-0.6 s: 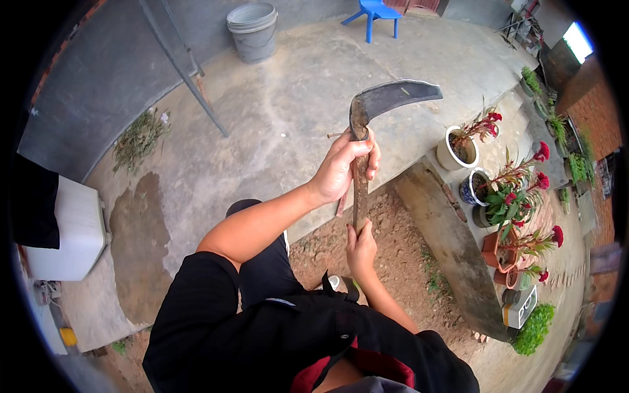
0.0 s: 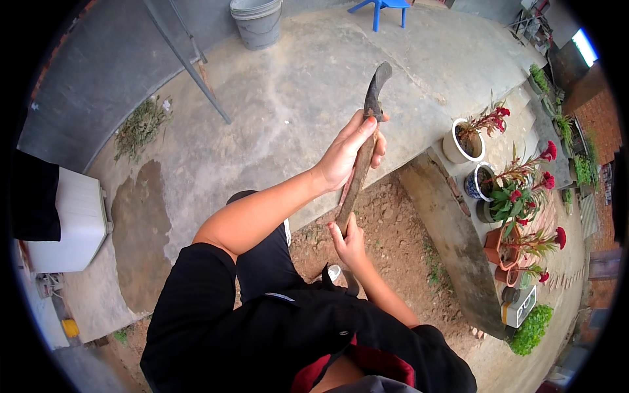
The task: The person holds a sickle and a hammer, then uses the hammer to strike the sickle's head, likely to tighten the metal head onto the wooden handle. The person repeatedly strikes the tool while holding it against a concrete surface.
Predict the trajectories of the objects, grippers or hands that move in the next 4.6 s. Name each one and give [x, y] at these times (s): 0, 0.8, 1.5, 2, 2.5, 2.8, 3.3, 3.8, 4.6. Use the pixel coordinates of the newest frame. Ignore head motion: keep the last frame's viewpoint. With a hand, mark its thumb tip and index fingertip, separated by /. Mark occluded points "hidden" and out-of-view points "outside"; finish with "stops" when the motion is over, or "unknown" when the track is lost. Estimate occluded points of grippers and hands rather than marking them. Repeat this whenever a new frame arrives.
sickle with wooden handle: [367, 147] [359, 154] [355, 168] [354, 171] [331, 179] [320, 194] [317, 207] [343, 208] [322, 200]
hammer with reddish handle: [347, 187] [347, 187] [347, 187] [347, 187] [347, 187] [347, 187] [364, 139] [395, 200] [377, 221]
left hand: [371, 117]/[386, 121] [364, 116]/[377, 121] [361, 125]/[367, 130] [369, 151]/[362, 151] [334, 192]/[327, 187] [325, 203]/[318, 203] [319, 216]/[314, 215] [336, 216]/[333, 210] [310, 203]/[312, 196]
right hand: [331, 225]/[341, 220] [324, 238]/[323, 234] [320, 233]/[327, 227] [330, 230]/[341, 226] [314, 224]/[318, 221] [341, 210]/[349, 211] [351, 191]/[362, 189] [388, 248]/[391, 257] [366, 274]/[366, 281]

